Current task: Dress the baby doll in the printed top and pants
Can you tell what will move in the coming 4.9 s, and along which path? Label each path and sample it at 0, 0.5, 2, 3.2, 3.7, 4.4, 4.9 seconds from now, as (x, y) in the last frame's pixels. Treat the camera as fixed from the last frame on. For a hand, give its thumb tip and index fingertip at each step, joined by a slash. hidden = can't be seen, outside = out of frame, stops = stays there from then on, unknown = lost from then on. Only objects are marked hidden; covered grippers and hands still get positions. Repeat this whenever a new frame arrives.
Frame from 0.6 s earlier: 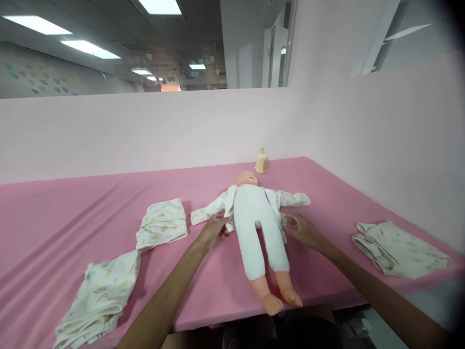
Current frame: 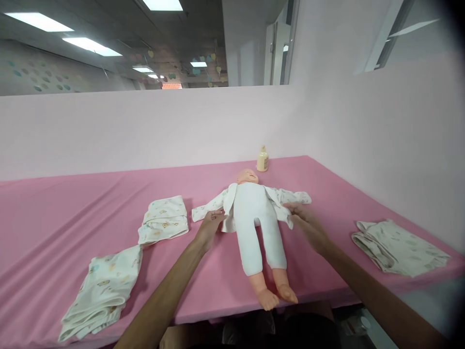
right hand: (289, 217)/(283, 211) (280, 227)/(280, 217) (260, 189)/(268, 192) (264, 183)/(269, 186) (256, 182)/(261, 185) (251, 183)/(256, 185) (252, 186)/(255, 188)

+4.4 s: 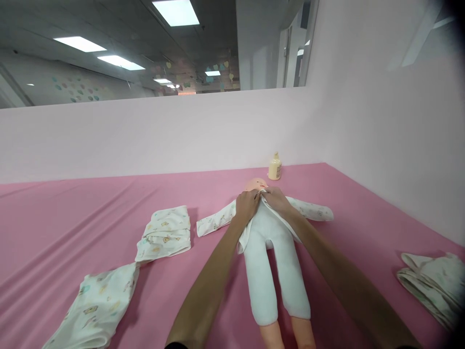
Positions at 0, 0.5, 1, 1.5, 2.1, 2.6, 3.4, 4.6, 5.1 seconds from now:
right hand: (263, 195)/(269, 198) (265, 198)/(268, 201) (291, 202)/(299, 203) (283, 200)/(291, 202) (262, 191)/(268, 196) (263, 195)/(269, 198) (262, 199)/(256, 194) (264, 198)/(253, 194) (260, 203)/(250, 200)

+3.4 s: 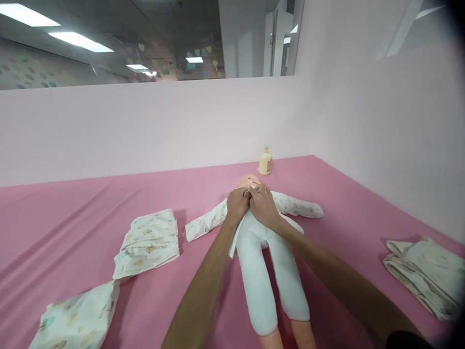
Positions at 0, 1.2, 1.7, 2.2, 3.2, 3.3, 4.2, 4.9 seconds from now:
left hand: (249, 191)/(247, 201) (246, 191)/(246, 198) (247, 192)/(243, 198) (249, 192)/(247, 197) (233, 202)/(229, 201) (239, 198)/(236, 201) (251, 192)/(253, 199) (252, 193)/(255, 201)
right hand: (254, 197)/(247, 192) (256, 196)/(245, 192) (252, 202)/(241, 199) (253, 199)/(246, 194) (273, 208)/(278, 205) (271, 206)/(278, 203) (260, 193)/(270, 196) (261, 195)/(268, 198)

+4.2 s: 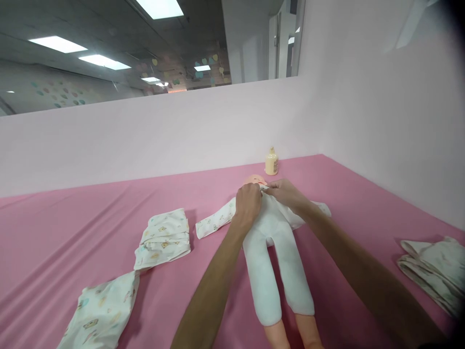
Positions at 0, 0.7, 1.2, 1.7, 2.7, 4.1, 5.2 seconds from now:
right hand: (264, 191)/(274, 195) (265, 193)/(272, 197) (262, 192)/(260, 197) (261, 192)/(253, 197) (264, 195)/(251, 196) (263, 191)/(254, 193) (264, 196)/(258, 196)

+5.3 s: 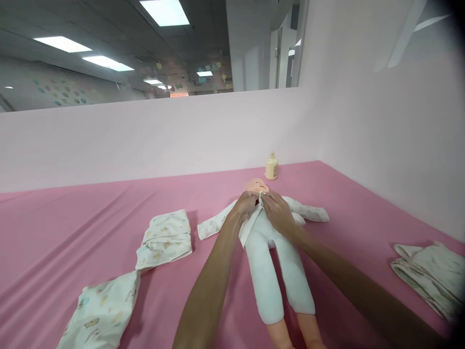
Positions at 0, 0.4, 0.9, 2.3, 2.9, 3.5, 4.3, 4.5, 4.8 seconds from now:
left hand: (261, 198)/(256, 202) (260, 201)/(259, 201) (253, 212)/(250, 217) (267, 219)/(268, 222) (268, 221)/(271, 224) (271, 221)/(275, 228) (269, 215)/(267, 225) (266, 215)/(265, 226) (265, 214)/(264, 225)
right hand: (266, 200)/(258, 197) (263, 210)/(260, 192) (285, 213)/(289, 220) (279, 218)/(282, 228) (276, 218)/(273, 226) (274, 218)/(267, 215) (271, 225)/(267, 216) stops

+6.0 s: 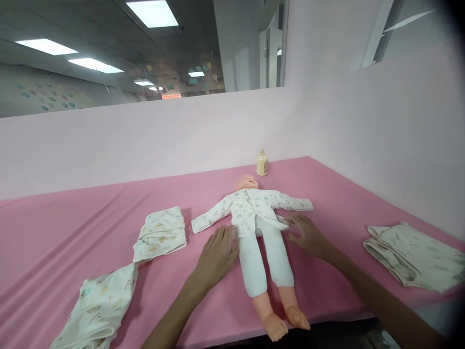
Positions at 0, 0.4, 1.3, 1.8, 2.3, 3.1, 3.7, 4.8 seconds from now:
printed baby pants: (413, 255) (413, 255) (413, 255) (413, 255) (413, 255) (413, 255) (408, 247) (291, 233)
left hand: (235, 243)/(239, 234) (229, 237)/(230, 241) (241, 230)/(244, 233) (246, 223)/(239, 221) unknown
right hand: (287, 233)/(282, 225) (290, 218)/(293, 223) (279, 217)/(280, 215) (275, 213)/(272, 214) unknown

